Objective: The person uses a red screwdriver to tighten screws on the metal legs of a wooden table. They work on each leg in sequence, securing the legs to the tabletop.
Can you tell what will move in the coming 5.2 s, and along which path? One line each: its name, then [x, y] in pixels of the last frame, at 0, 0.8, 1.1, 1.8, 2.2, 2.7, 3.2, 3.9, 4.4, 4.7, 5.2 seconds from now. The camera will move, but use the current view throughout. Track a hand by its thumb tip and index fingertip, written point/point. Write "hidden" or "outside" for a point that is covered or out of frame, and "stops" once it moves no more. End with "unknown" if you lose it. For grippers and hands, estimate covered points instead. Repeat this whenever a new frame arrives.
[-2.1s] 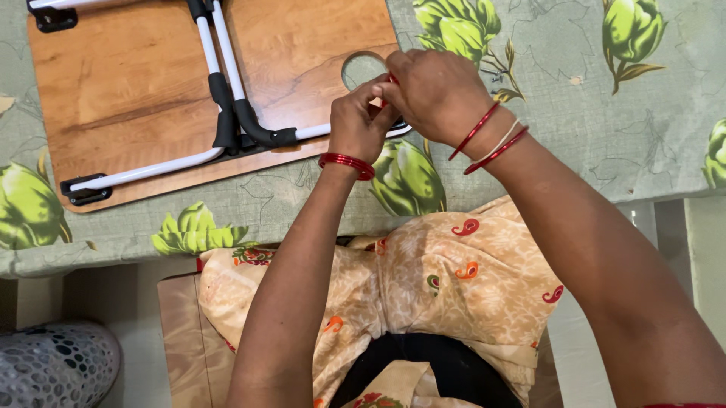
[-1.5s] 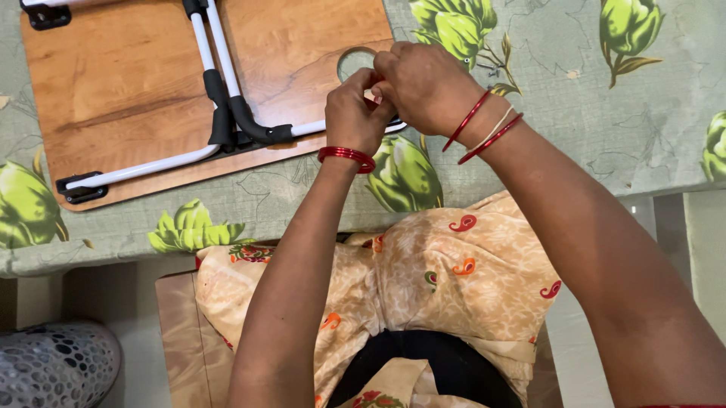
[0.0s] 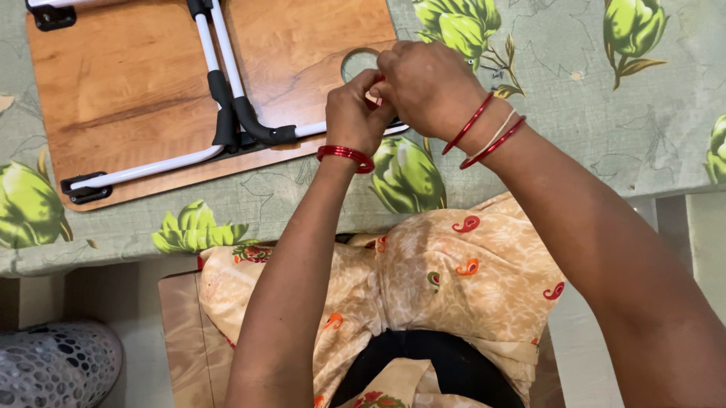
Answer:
red screwdriver: [375, 97] [378, 96] [380, 92] [387, 86] [389, 95] [388, 90] [390, 80] [390, 86] [389, 88] stops
left hand: [393, 93]/[390, 81] [392, 91]/[387, 74] [390, 98]/[390, 81] [394, 97]/[390, 75] [398, 100]/[391, 77] [354, 80]/[363, 53] [337, 65]/[384, 60] [339, 62]/[393, 57] [342, 57]/[402, 59] [345, 65]/[399, 69] [343, 60]/[404, 71]
right hand: [375, 89]/[394, 80] [381, 87]/[394, 73] [385, 95]/[375, 87] [392, 84]/[381, 73] [389, 86]/[398, 77] [390, 78]/[385, 80] [384, 66]/[395, 51] [385, 75]/[403, 67] [386, 75]/[402, 65] [383, 87]/[384, 76] [388, 89]/[392, 75]

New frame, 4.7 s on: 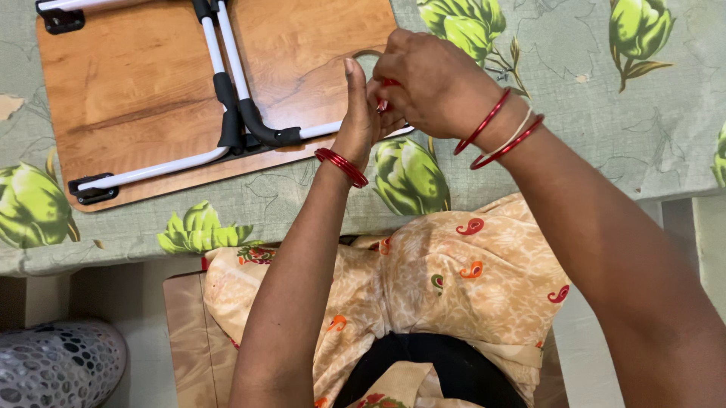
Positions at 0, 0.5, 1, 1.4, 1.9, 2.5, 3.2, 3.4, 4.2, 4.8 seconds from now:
red screwdriver: [387, 93] [387, 95] [387, 93] [385, 97] [389, 99] [388, 99] [390, 90] [391, 108] [387, 104] [392, 95]
left hand: [348, 71]/[402, 75] [346, 66]/[406, 77] [346, 69]/[398, 72] [347, 60]/[399, 95] [343, 60]/[404, 95] [341, 73]/[399, 80] [342, 72]/[402, 75] [342, 64]/[410, 76] [340, 60]/[407, 88] [345, 71]/[405, 76]
right hand: [386, 93]/[387, 82] [390, 95]/[395, 81] [392, 100]/[391, 80] [394, 96]/[390, 87] [387, 95]/[396, 83] [397, 103]/[392, 91] [382, 97]/[388, 87] [384, 94]/[406, 81] [389, 106]/[384, 92] [386, 106]/[390, 91]

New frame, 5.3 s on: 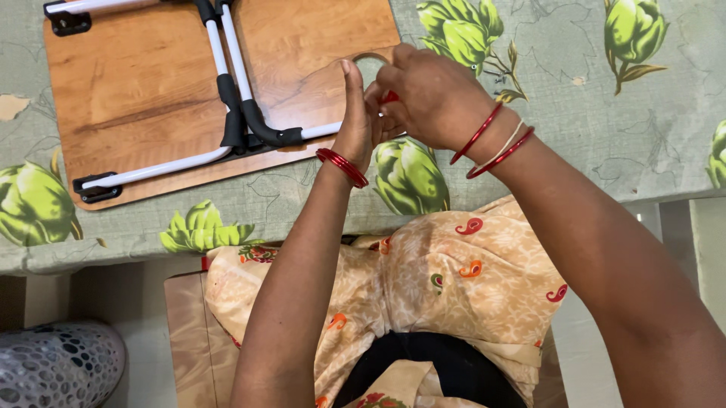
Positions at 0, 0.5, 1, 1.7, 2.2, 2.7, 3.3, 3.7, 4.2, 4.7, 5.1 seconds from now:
red screwdriver: [390, 99] [389, 103] [394, 95] [394, 89] [394, 89] [400, 101] [401, 96] [402, 101] [408, 100] [416, 96] [417, 101]
left hand: [344, 68]/[408, 78] [343, 66]/[411, 88] [344, 66]/[411, 78] [340, 67]/[389, 76] [339, 69]/[388, 74] [317, 128]/[364, 138] [343, 130]/[383, 136] [344, 128]/[388, 135] [342, 129]/[392, 137] stops
right hand: [388, 106]/[390, 91] [392, 109]/[387, 93] [388, 107]/[397, 88] [386, 101]/[405, 80] [383, 102]/[404, 79] [410, 97]/[407, 94] [399, 96]/[405, 77] [399, 93]/[405, 72] [404, 91]/[416, 72] [414, 87]/[426, 71] [419, 97]/[424, 75]

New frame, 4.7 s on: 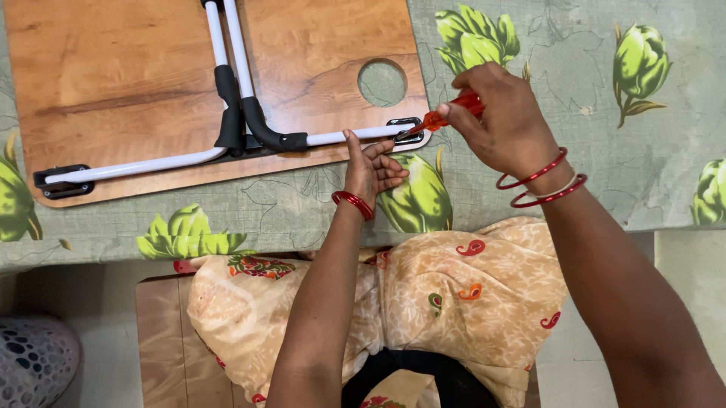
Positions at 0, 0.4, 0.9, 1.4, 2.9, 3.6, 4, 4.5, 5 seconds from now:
red screwdriver: [444, 114] [444, 121] [444, 126] [440, 127] [470, 140] [493, 157] [489, 158] [484, 156] [482, 156]
left hand: [344, 133]/[394, 146] [345, 134]/[394, 146] [343, 134]/[395, 146] [345, 134]/[395, 147] [387, 150]/[382, 141] [380, 144]/[370, 141] [380, 143]/[373, 152] [379, 141]/[373, 149] [372, 141]/[367, 152]
right hand: [444, 106]/[457, 90] [449, 117]/[455, 94] [451, 120]/[459, 103] [443, 115]/[459, 113] [488, 139]/[493, 131] [512, 159]/[515, 151] [505, 160]/[508, 153] [499, 156]/[501, 150] [493, 157]/[497, 152]

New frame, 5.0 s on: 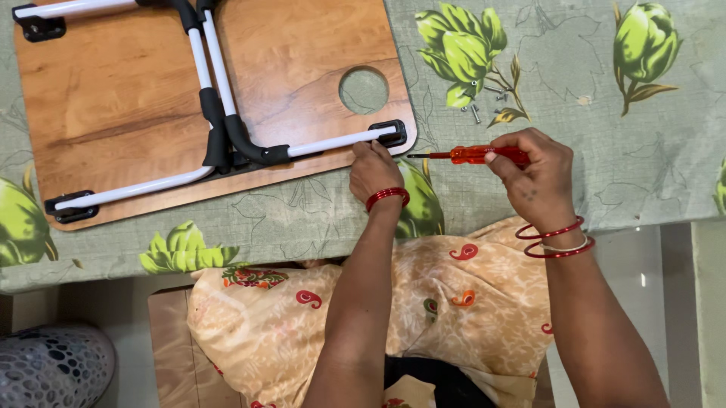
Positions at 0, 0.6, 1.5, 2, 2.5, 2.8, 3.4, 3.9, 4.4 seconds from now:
red screwdriver: [470, 155] [472, 157] [496, 156] [497, 168] [501, 148] [498, 144] [513, 159] stops
white U-shaped metal table leg with black corners: [219, 66] [219, 66] [219, 66] [219, 66] [219, 66] [219, 66] [230, 76] [222, 77] [249, 62]
small metal screw: [375, 141] [373, 146] [423, 142] hidden hidden hidden hidden hidden hidden
left hand: [375, 143]/[372, 154] [375, 149]/[371, 149] [434, 136]/[428, 141] [453, 117]/[446, 127] [435, 134]/[435, 137] [407, 161]/[411, 163] [310, 170]/[314, 176] [293, 155]/[290, 165] [304, 155]/[301, 158]
right hand: [489, 154]/[493, 149] [488, 156]/[493, 152] [520, 155]/[521, 150] [500, 191]/[508, 176] [501, 176]/[514, 169] [490, 172]/[506, 157] [395, 155]/[389, 145] [382, 166]/[381, 152] [381, 180]/[389, 164]

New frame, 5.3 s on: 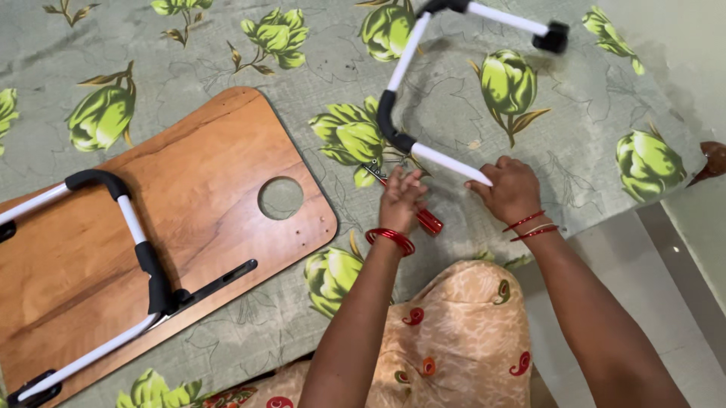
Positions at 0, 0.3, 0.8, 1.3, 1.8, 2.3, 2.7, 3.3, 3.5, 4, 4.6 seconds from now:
red screwdriver: [415, 209] [415, 209] [393, 187] [300, 224] [277, 229] [189, 267] [172, 270] [263, 246] [300, 239] [409, 212] [410, 211]
white U-shaped metal table leg with black corners: [407, 53] [429, 59] [416, 59] stops
small metal screw: hidden hidden hidden hidden [178, 254] [178, 254] [163, 252] [238, 233] [269, 221] [364, 196] hidden
left hand: [416, 185]/[400, 165] [426, 198]/[410, 182] [322, 234]/[323, 228] [216, 285]/[234, 285] [213, 287]/[235, 286] [222, 283]/[258, 291] [217, 281]/[254, 290] [225, 251]/[225, 242] [259, 225]/[262, 211] [357, 198]/[357, 195] [343, 212]/[342, 207]
right hand: [467, 185]/[484, 179] [469, 175]/[480, 164] [407, 198]/[411, 188] [332, 230]/[327, 226] [311, 236]/[308, 233] [241, 267]/[235, 250] [228, 268]/[217, 253] [310, 247]/[308, 235] [344, 243]/[339, 230] [432, 227]/[428, 214] [430, 226]/[426, 214]

